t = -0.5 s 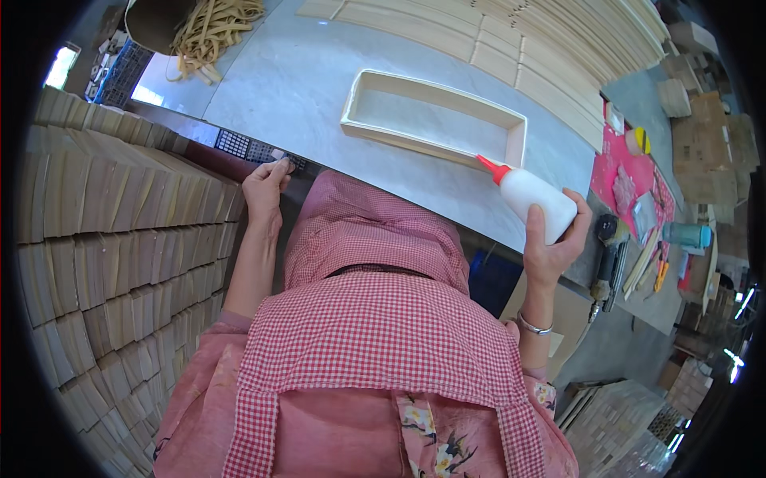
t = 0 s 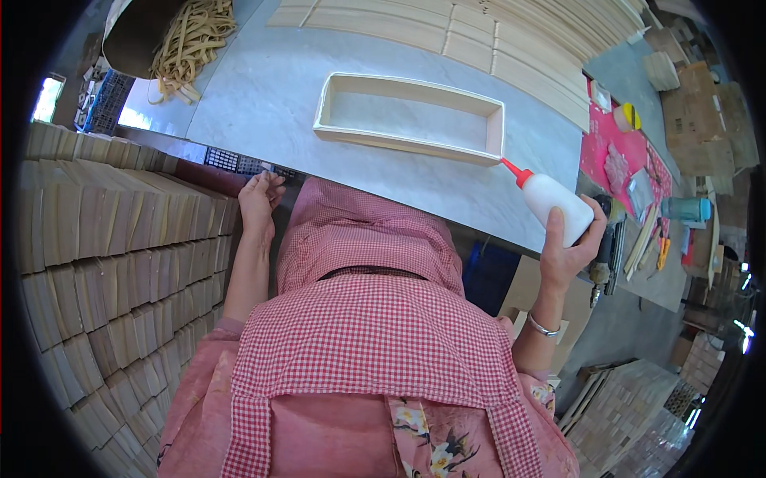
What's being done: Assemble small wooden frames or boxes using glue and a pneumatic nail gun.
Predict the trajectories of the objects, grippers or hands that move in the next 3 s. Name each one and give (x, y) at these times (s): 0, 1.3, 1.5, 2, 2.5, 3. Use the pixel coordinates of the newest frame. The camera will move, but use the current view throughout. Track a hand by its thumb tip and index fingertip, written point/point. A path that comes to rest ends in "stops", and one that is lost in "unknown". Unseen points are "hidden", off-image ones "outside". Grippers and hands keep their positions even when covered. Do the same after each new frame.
white glue bottle with red nozzle: (555, 206) (623, 145) (623, 145) (623, 145) (623, 145) hidden
thin rectangular wooden panel: hidden (546, 324) (546, 324) (557, 337) (645, 371) (597, 93)
left hand: (264, 173)/(275, 174) (292, 145)/(295, 150) (338, 139)/(341, 145) (376, 126)/(380, 133) (359, 137)/(362, 145) (255, 229)/(261, 228)
right hand: (554, 211)/(582, 198) (571, 327)/(571, 334) (517, 317)/(512, 333) (527, 318)/(525, 342) (612, 338)/(615, 369) (566, 179)/(606, 137)

